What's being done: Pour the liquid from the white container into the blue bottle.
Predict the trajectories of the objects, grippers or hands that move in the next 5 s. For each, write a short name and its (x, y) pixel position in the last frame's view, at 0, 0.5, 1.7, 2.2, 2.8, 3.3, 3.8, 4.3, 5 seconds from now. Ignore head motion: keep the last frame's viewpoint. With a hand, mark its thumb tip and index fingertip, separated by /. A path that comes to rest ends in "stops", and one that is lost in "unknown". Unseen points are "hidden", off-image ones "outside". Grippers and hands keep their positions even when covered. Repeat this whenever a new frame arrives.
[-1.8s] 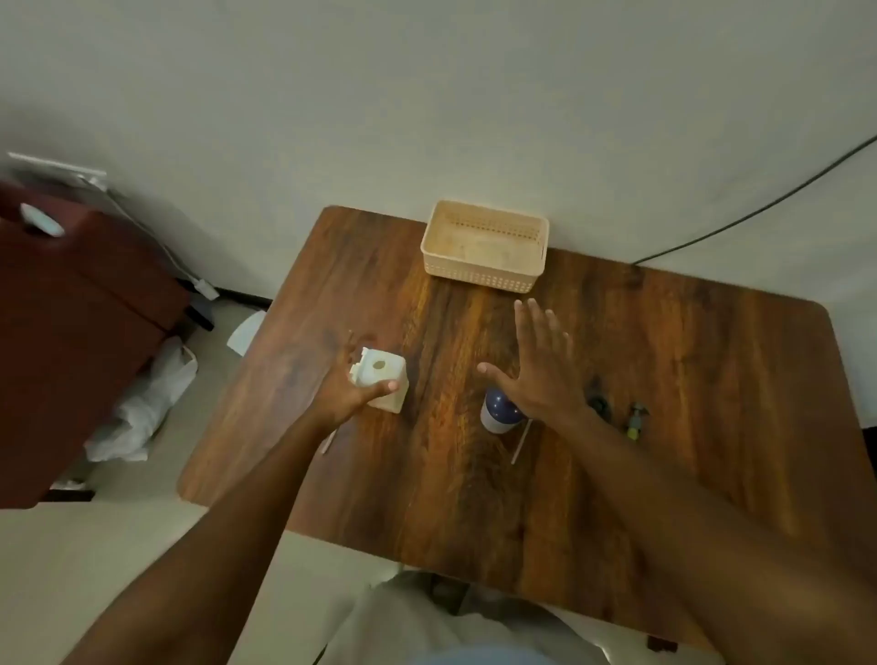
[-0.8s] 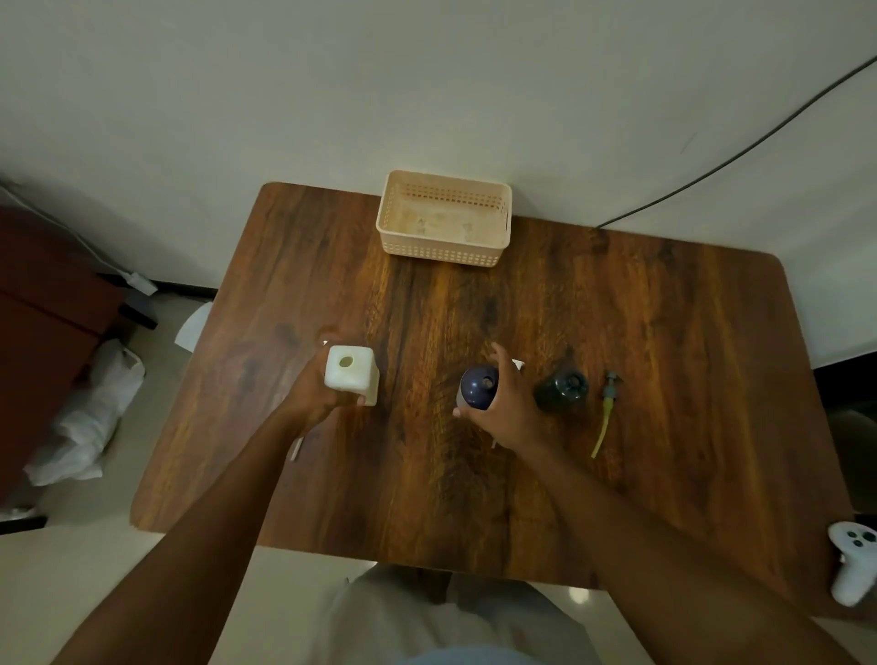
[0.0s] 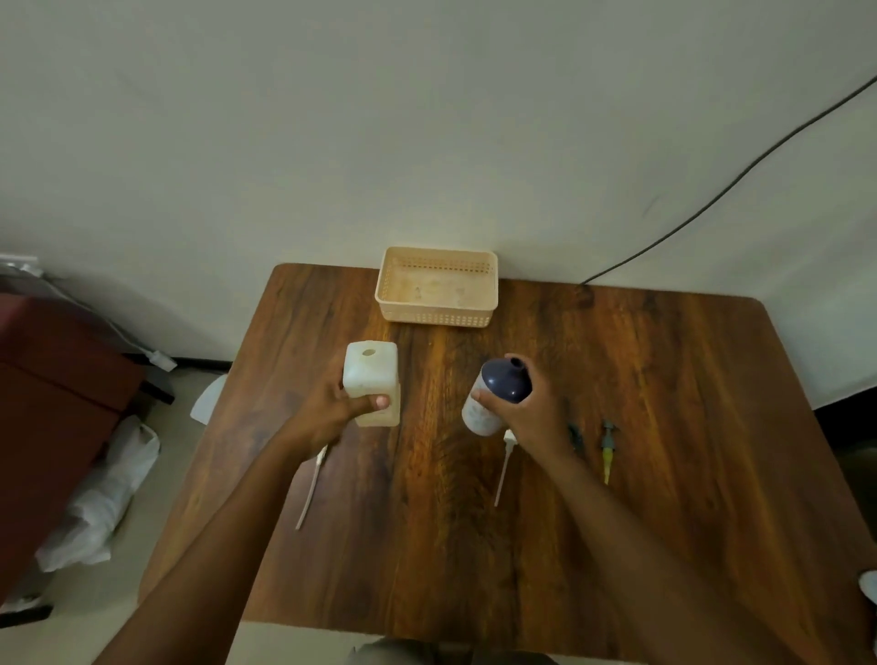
white translucent container: (373, 383) (426, 249) (530, 100) (529, 80) (538, 43) (574, 10) outside outside outside
blue bottle with white label: (496, 395) (570, 263) (699, 165) (711, 172) (724, 166) (737, 159) (768, 145) (784, 141) (797, 133)
left hand: (385, 404)/(374, 358) (443, 230)/(434, 185) (572, 95)/outside (577, 84)/outside (584, 56)/outside (628, 25)/outside (645, 8)/outside outside outside
right hand: (473, 395)/(503, 355) (524, 244)/(571, 196) (598, 174)/(642, 75) (613, 172)/(648, 90) (622, 161)/(664, 83) (633, 150)/(682, 75) (660, 132)/(706, 61) (673, 127)/(717, 56) (680, 122)/(727, 45)

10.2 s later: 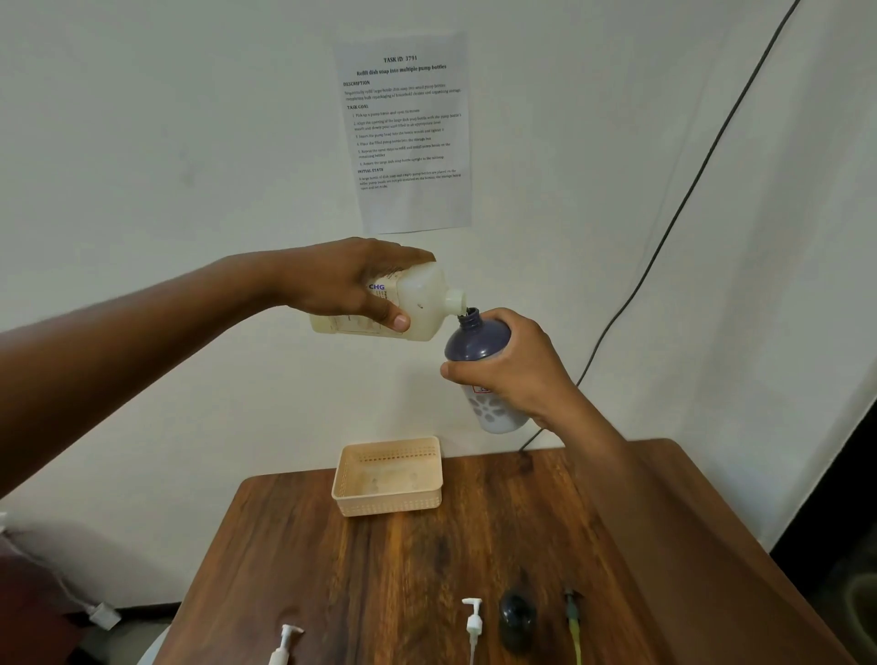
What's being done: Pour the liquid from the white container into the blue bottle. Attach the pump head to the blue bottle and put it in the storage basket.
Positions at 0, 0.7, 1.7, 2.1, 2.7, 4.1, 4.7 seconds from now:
white translucent container: (388, 300) (387, 311) (335, 453) (302, 550) (291, 650) (300, 635) (300, 635)
blue bottle with white label: (486, 372) (483, 372) (409, 438) (374, 510) (364, 544) (551, 543) (487, 477)
white pump head with tube: (474, 624) (474, 624) (474, 624) (474, 624) (474, 624) outside (409, 497)
left hand: (412, 322)/(436, 264) (406, 325)/(431, 271) (346, 460)/(340, 414) (312, 564)/(303, 515) outside/(282, 624) (490, 617)/(490, 611) (413, 502)/(417, 478)
right hand: (441, 370)/(468, 329) (437, 368)/(464, 327) (366, 434)/(400, 394) (336, 526)/(369, 468) (327, 553)/(365, 498) (518, 539)/(552, 500) (455, 476)/(485, 439)

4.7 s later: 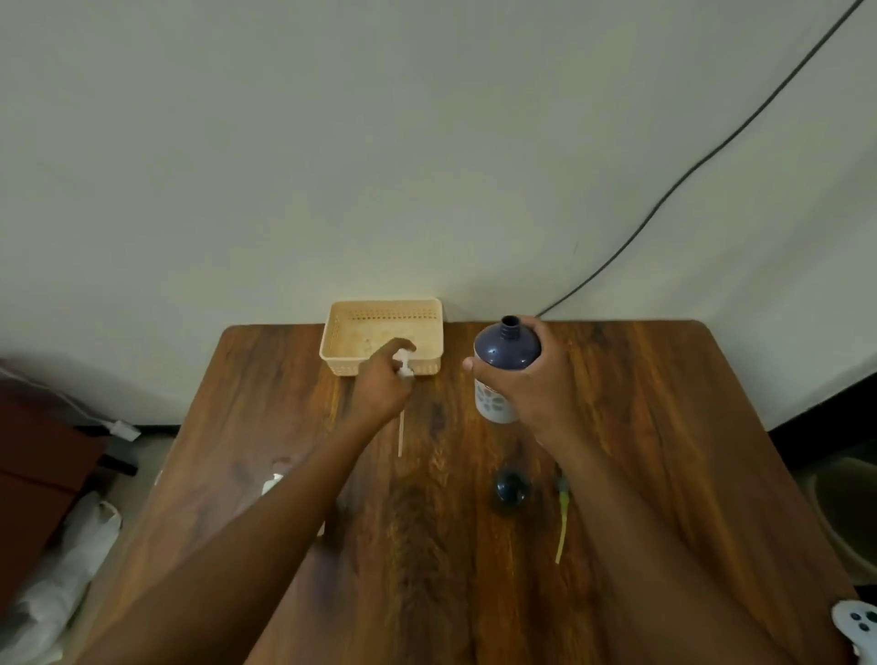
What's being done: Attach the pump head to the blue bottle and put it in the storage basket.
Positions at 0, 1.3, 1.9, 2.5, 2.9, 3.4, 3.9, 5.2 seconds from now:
blue bottle with white label: (504, 370) (398, 238) (408, 215) (430, 222) (434, 212) (446, 205) (451, 208) (456, 225)
white pump head with tube: (404, 372) outside outside (414, 75) (418, 51) (437, 36) (441, 41) (454, 62)
left hand: (408, 379)/(414, 353) outside outside (439, 94)/outside (449, 72)/outside (485, 62)/outside (494, 64)/outside (481, 80)/(476, 90)
right hand: (463, 366)/(507, 321) (316, 215)/(382, 141) (327, 178)/(400, 111) (356, 171)/(422, 117) (351, 162)/(427, 99) (363, 154)/(437, 87) (368, 159)/(435, 81) (390, 191)/(415, 111)

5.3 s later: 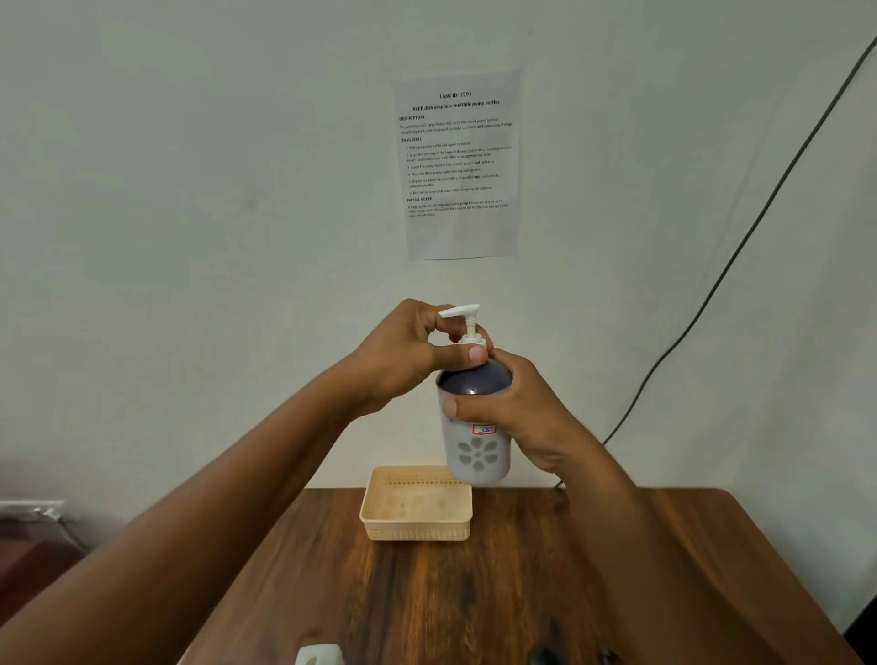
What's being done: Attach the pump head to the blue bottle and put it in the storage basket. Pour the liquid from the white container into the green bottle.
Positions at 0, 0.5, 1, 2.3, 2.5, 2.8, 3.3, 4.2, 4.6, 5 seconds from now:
white translucent container: (321, 655) (321, 655) (321, 655) (321, 655) (321, 655) (321, 655) (321, 655) (321, 655) outside (406, 632)
blue bottle with white label: (476, 417) (456, 417) (424, 416) (383, 477) (382, 481) stops
white pump head with tube: (471, 340) (452, 342) (422, 367) (385, 460) stops
left hand: (483, 348)/(483, 353) (472, 351)/(459, 351) (385, 352)/(375, 344) (355, 490)/(336, 466) (356, 495)/(338, 472) (355, 499)/(338, 478) (344, 519)/(327, 492) outside/(310, 639) outside/(332, 648) outside/(408, 609)
right hand: (446, 403)/(449, 364) (446, 410)/(452, 364) (401, 420)/(420, 375) (375, 491)/(386, 459) (374, 494)/(385, 464) (374, 494)/(386, 466) (366, 507)/(393, 460) (380, 614)/(399, 535) (429, 607)/(448, 533) (519, 602)/(554, 543)

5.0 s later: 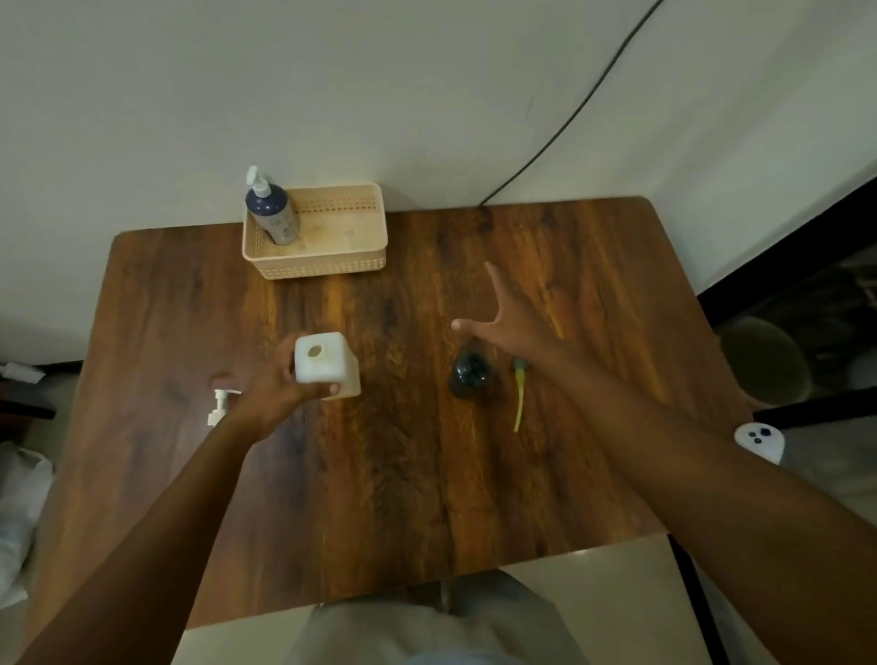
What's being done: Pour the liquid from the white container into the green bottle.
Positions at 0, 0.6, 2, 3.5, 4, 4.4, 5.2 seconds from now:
white translucent container: (326, 365) (362, 353) (287, 64) outside outside outside outside
dark green bottle: (470, 374) (468, 371) (483, 121) (487, 99) (495, 85) (500, 81) (517, 70)
left hand: (340, 396)/(325, 343) (372, 371)/(355, 328) outside outside outside outside outside
right hand: (450, 323)/(489, 262) (442, 398)/(480, 339) (439, 107)/(468, 26) (441, 81)/outside (452, 58)/outside (462, 44)/outside (482, 28)/outside

